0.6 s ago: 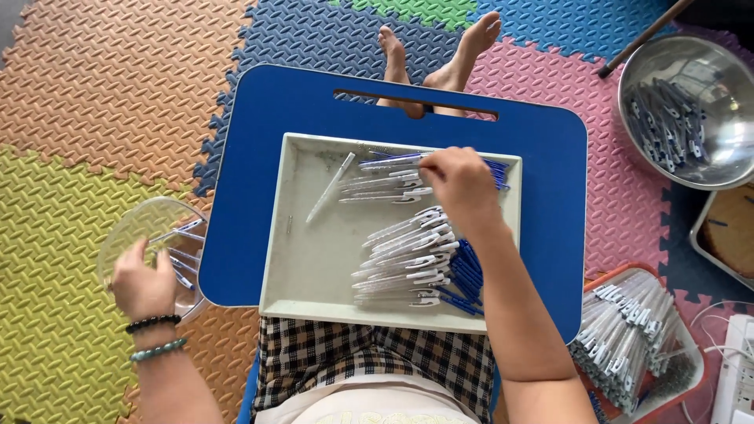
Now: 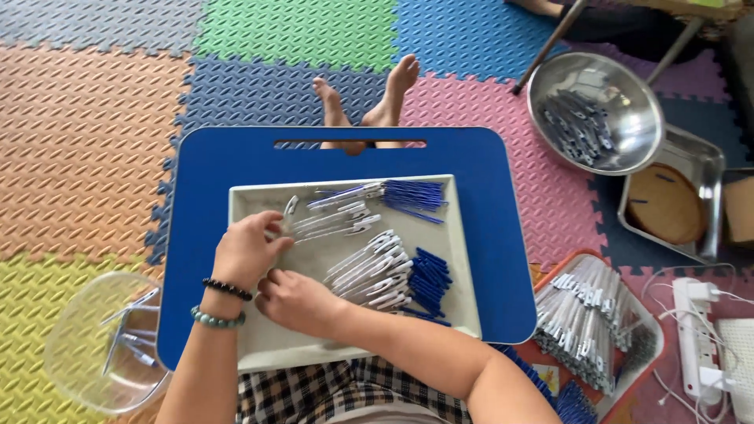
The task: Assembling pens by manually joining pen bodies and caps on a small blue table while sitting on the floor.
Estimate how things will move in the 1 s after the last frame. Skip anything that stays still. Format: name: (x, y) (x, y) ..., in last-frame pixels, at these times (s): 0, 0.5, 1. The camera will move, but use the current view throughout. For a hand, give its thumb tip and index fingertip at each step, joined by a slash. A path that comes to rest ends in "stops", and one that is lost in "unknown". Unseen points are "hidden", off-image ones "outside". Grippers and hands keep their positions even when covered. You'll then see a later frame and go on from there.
clear pen body with white clip: (283, 226) (346, 264) (362, 282)
left hand: (290, 241)/(281, 218) (345, 293)/(339, 229) (359, 303)/(362, 247)
right hand: (265, 295)/(267, 297) (351, 236)/(351, 224) (367, 249)/(370, 237)

